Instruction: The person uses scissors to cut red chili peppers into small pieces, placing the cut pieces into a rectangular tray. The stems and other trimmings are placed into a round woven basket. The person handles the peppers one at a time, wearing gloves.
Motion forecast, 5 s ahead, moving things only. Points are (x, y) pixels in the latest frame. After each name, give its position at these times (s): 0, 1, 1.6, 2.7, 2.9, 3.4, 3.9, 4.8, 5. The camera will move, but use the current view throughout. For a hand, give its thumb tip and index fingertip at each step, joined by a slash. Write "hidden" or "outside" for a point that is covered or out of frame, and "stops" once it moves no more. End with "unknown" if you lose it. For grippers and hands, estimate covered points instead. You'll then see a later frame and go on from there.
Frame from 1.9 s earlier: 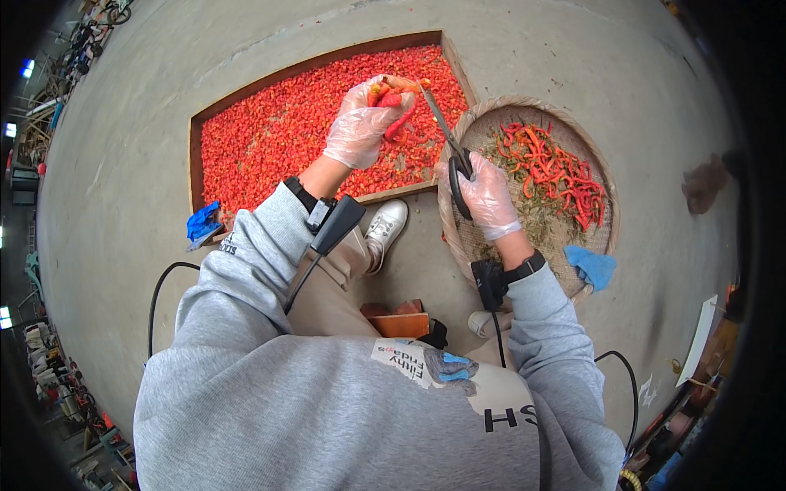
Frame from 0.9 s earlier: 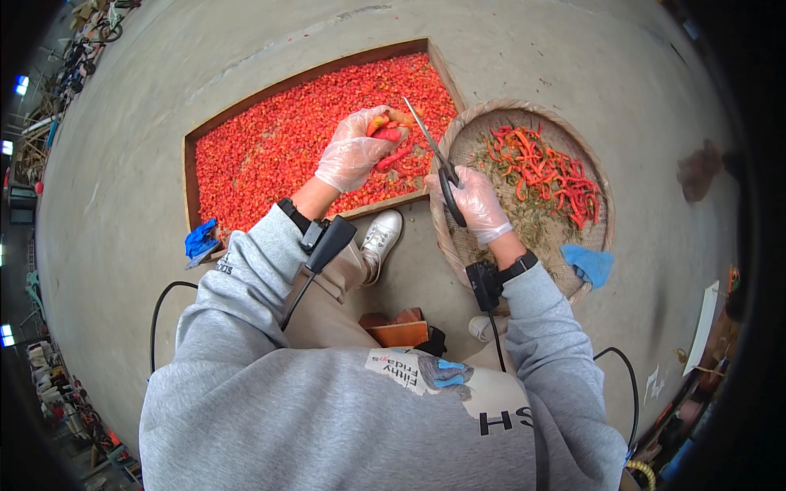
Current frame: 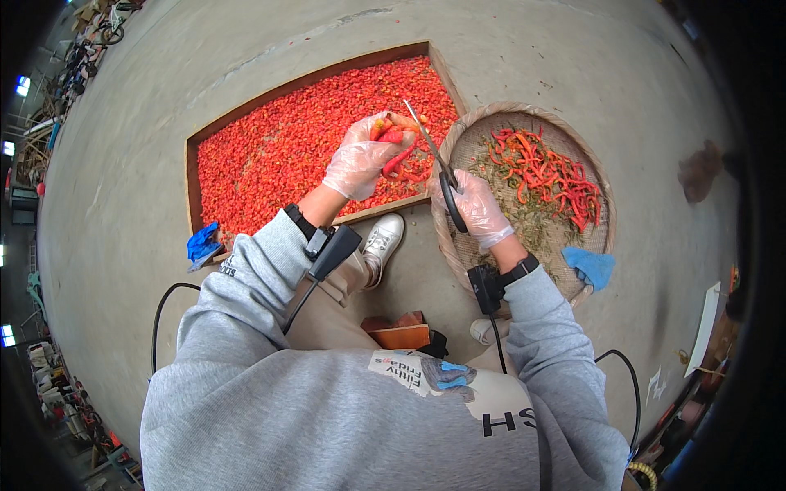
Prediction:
handful of red chili peppers: (391, 137) (383, 133) (380, 129) (376, 130) (375, 130) (373, 126) (374, 127) (373, 120) (373, 120)
left hand: (412, 138)/(413, 134) (399, 126)/(403, 123) (397, 122)/(402, 121) (397, 123)/(402, 126) (396, 123)/(398, 123) (392, 125)/(386, 118) (387, 125)/(394, 119) (388, 120)/(390, 96) (387, 118)/(386, 106)
right hand: (430, 186)/(440, 193) (437, 185)/(441, 193) (452, 177)/(426, 200) (442, 182)/(436, 195) (434, 182)/(435, 188) (435, 200)/(434, 197) (445, 193)/(438, 210) (437, 193)/(436, 205) (438, 188)/(439, 204)

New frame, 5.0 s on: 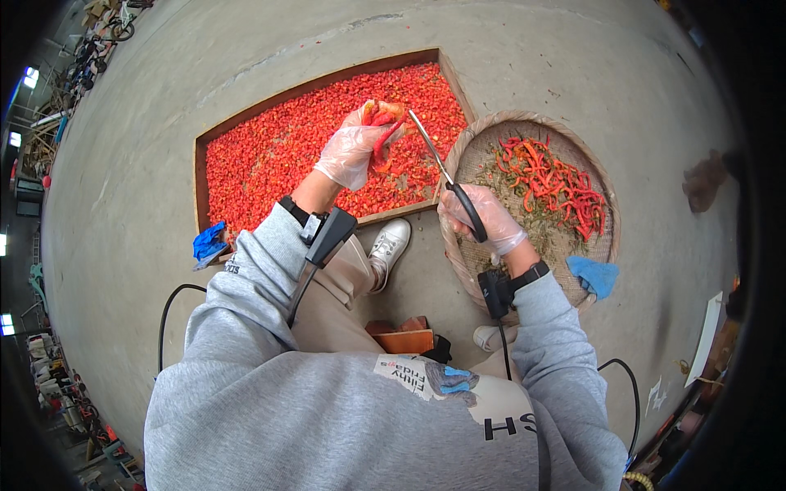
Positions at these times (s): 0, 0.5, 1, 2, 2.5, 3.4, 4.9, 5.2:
handful of red chili peppers: (383, 125) (386, 127) (381, 126) (391, 122) (382, 117) (375, 115) (365, 117) (372, 117)
left hand: (398, 124)/(396, 112) (401, 127)/(399, 118) (394, 121)/(393, 110) (400, 128)/(395, 110) (390, 117)/(383, 108) (384, 119)/(374, 106) (373, 111)/(366, 102) (382, 114)/(373, 106)
right hand: (445, 195)/(446, 210) (445, 198)/(443, 210) (445, 192)/(448, 206) (445, 210)/(445, 217) (448, 200)/(443, 216) (438, 220)/(438, 218) (434, 214)/(443, 216) (434, 211)/(441, 216)

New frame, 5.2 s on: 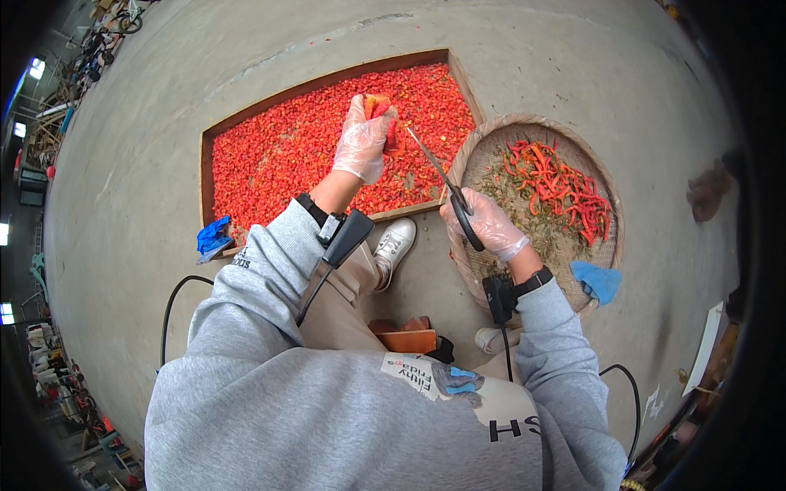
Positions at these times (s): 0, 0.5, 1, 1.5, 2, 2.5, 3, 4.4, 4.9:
black-handled scissors: (451, 187) (450, 188) (451, 184) (444, 191) (447, 189) (449, 185) (448, 188) (459, 182) (465, 175)
left hand: (392, 113)/(383, 105) (386, 105)/(378, 104) (386, 105)/(380, 106) (406, 116)/(395, 106) (384, 104)/(375, 105) (391, 106)/(391, 110) (391, 104)/(390, 108) (397, 108)/(399, 102) (408, 115)/(403, 103)
right hand: (442, 211)/(448, 217) (439, 217)/(454, 215) (443, 209)/(453, 218) (435, 218)/(452, 219) (441, 218)/(451, 218) (440, 211)/(452, 212) (442, 208)/(450, 215) (446, 202)/(453, 209) (460, 199)/(456, 200)

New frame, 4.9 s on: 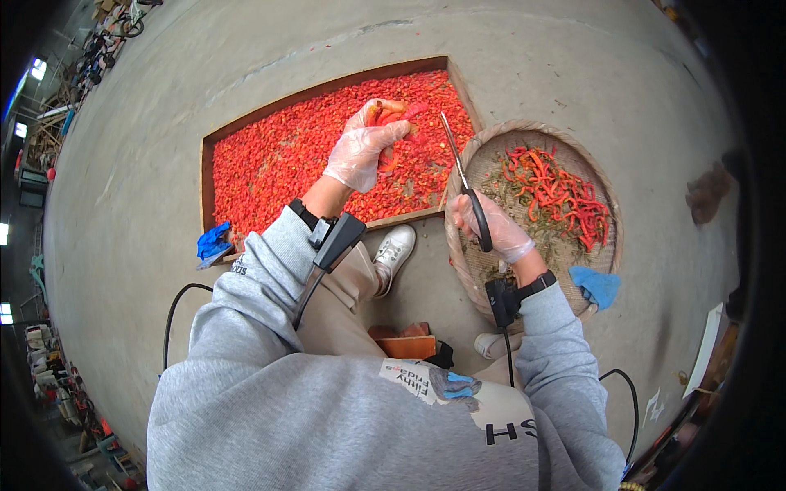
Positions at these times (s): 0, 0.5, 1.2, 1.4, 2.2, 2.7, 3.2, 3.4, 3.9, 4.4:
handful of red chili peppers: (389, 122) (409, 134) (407, 131) (407, 130) (412, 135) (410, 132) (405, 133) (408, 133) (410, 137) (415, 141)
left hand: (408, 124)/(403, 111) (428, 146)/(427, 134) (425, 146)/(424, 131) (424, 144)/(422, 131) (426, 148)/(422, 134) (430, 140)/(425, 121) (427, 135)/(423, 130) (428, 142)/(427, 136) (431, 144)/(428, 138) (437, 150)/(435, 146)
right hand: (459, 206)/(455, 207) (464, 194)/(447, 210) (461, 192)/(446, 212) (460, 195)/(441, 214) (451, 211)/(447, 212) (469, 186)/(448, 209) (465, 188)/(445, 211) (464, 193)/(443, 212) stops

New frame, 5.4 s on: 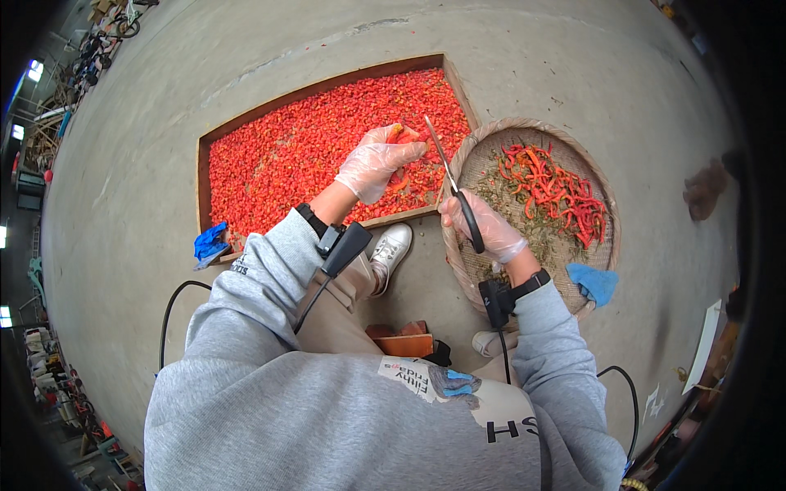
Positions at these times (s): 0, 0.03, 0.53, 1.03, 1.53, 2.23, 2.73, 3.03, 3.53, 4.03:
black-handled scissors: (452, 185) (452, 187) (456, 179) (447, 190) (459, 193) (496, 157) (502, 156) (480, 172) (452, 183) (453, 180)
handful of red chili peppers: (402, 141) (402, 141) (407, 146) (401, 144) (396, 147) (429, 183) (438, 172) (399, 126) (416, 145) (412, 143)
left hand: (429, 147)/(421, 147) (429, 149)/(421, 149) (429, 149)/(429, 154) (423, 146)/(423, 151) (424, 146)/(416, 161) (449, 190)/(445, 197) (459, 180)/(459, 174) (419, 132)/(418, 127) (429, 152)/(426, 141) (424, 152)/(423, 136)
right hand: (447, 204)/(447, 209) (445, 206)/(446, 209) (447, 205)/(442, 202) (443, 213)/(440, 214) (459, 208)/(457, 223) (468, 179)/(462, 180) (467, 177)/(479, 173) (475, 177)/(460, 182) (449, 195)/(431, 203) (447, 202)/(437, 205)

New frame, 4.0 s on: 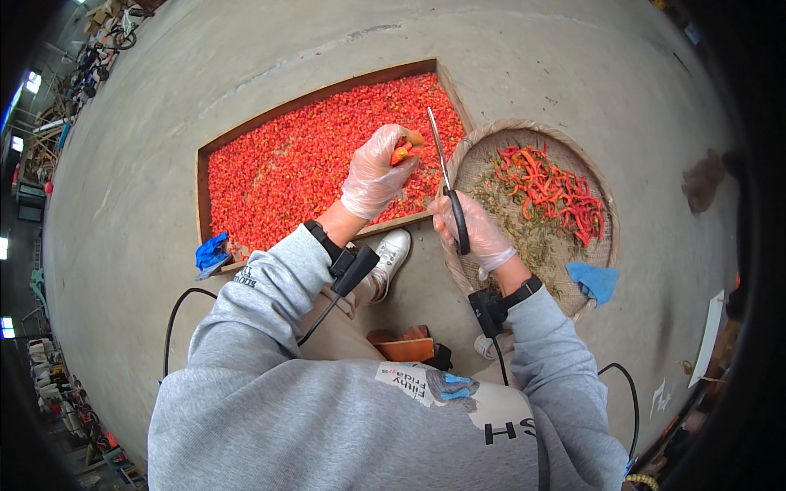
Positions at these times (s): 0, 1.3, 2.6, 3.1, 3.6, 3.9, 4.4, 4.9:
black-handled scissors: (447, 184) (445, 187) (449, 184) (495, 165) (488, 162) (442, 189) (454, 179) (454, 179)
handful of red chili peppers: (405, 149) (391, 136) (383, 138) (434, 186) (397, 143) (382, 138) (401, 144) (402, 145)
left hand: (417, 157)/(416, 142) (414, 142)/(414, 136) (396, 134)/(398, 125) (452, 200)/(456, 171) (412, 139)/(410, 147) (398, 131)/(398, 134) (421, 147)/(417, 148) (423, 151)/(416, 152)
right hand: (442, 206)/(433, 209) (440, 209)/(436, 212) (443, 202)/(440, 206) (463, 183)/(464, 176) (479, 176)/(461, 180) (442, 203)/(423, 212) (454, 192)/(430, 200) (453, 193)/(433, 203)

